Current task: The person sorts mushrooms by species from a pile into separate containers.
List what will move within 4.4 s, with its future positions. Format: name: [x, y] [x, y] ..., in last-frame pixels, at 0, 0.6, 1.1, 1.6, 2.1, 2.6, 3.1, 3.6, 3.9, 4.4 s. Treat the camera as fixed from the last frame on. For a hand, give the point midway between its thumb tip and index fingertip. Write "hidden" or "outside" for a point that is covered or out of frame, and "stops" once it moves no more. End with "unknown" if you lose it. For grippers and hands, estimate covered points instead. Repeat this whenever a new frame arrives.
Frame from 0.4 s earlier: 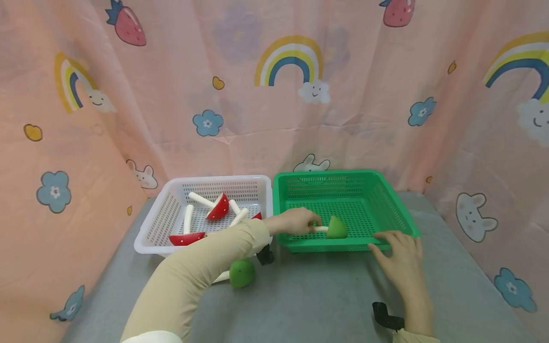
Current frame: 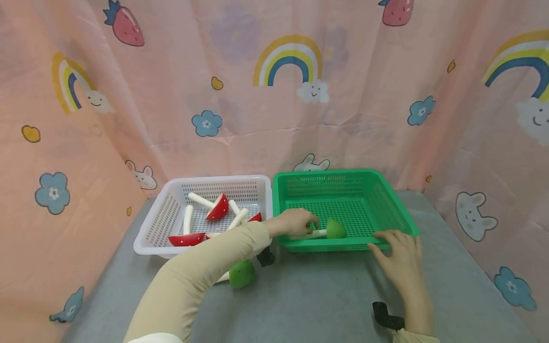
green-capped toy mushroom: [238, 274] [238, 274] [238, 274] [238, 274] [238, 274] [239, 271] [246, 269] [266, 265] [279, 253] [303, 230]
left hand: [323, 230] [313, 230] [287, 245] [265, 262] [259, 272] [258, 276] [265, 276] [288, 269] [302, 257] [322, 232]

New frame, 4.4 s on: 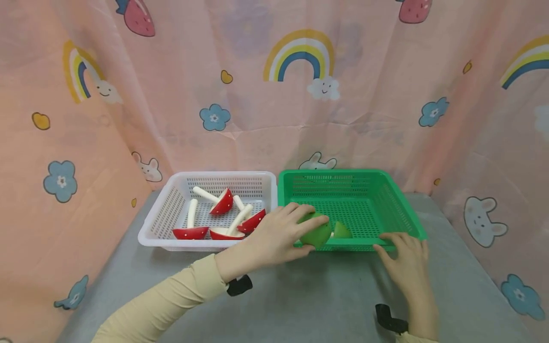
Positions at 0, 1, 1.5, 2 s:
green-capped toy mushroom: [312, 232] [319, 202] [319, 209] [323, 213]
left hand: [328, 232] [334, 195] [334, 203] [339, 208]

